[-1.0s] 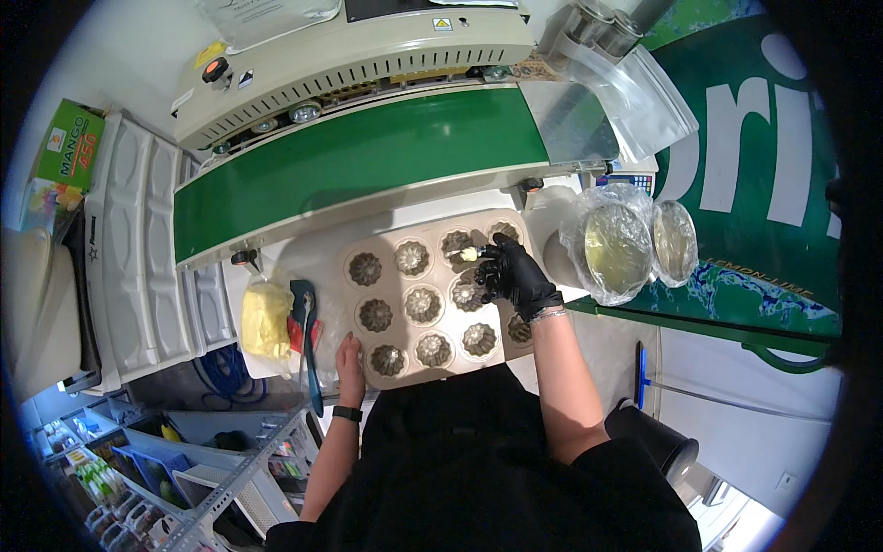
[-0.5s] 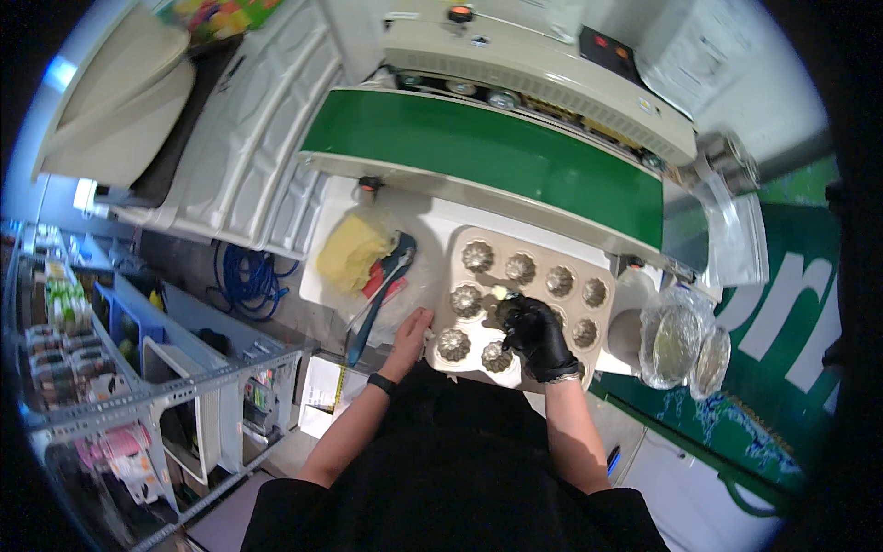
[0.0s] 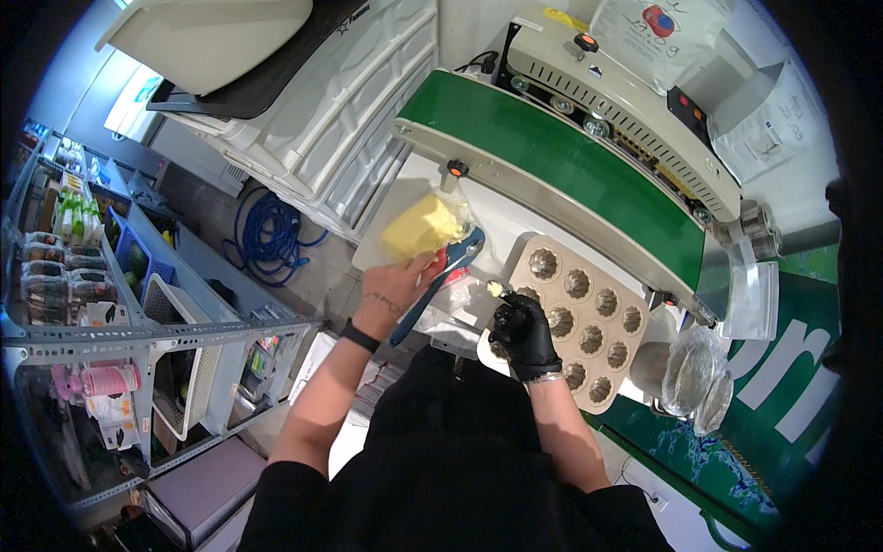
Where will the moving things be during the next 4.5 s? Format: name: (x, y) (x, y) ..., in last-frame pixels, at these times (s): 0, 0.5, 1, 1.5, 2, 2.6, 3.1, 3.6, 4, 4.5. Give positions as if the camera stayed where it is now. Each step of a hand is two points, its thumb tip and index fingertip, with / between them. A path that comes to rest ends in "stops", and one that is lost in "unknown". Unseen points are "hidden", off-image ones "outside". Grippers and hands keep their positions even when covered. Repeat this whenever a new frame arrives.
small dab of butter: (495, 288) (460, 288) hidden hidden hidden (439, 266) hidden hidden hidden hidden
left hand: (432, 275)/(426, 264) (412, 236)/(407, 232) (404, 235)/(401, 235) (407, 236)/(404, 234) (409, 241)/(405, 238) (428, 261)/(423, 250) (385, 279)/(379, 271) (375, 293)/(369, 287) (387, 293)/(383, 287) (385, 295)/(382, 288)
right hand: (522, 297)/(505, 297) (484, 298)/(463, 292) (426, 281)/(436, 246) (418, 280)/(436, 243) (435, 288)/(442, 261) (462, 279)/(453, 276) (445, 268)/(435, 268) (418, 275)/(427, 255) (420, 274)/(435, 247) (434, 285)/(445, 258)

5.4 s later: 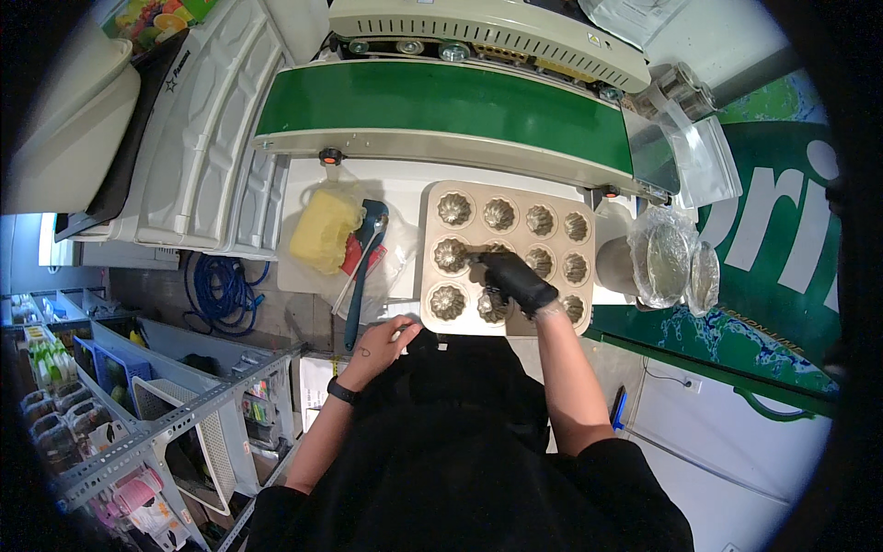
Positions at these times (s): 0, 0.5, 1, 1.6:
right hand: (481, 258)/(477, 272) (449, 264)/(451, 265) (466, 249)/(466, 248) (494, 268)/(475, 250)

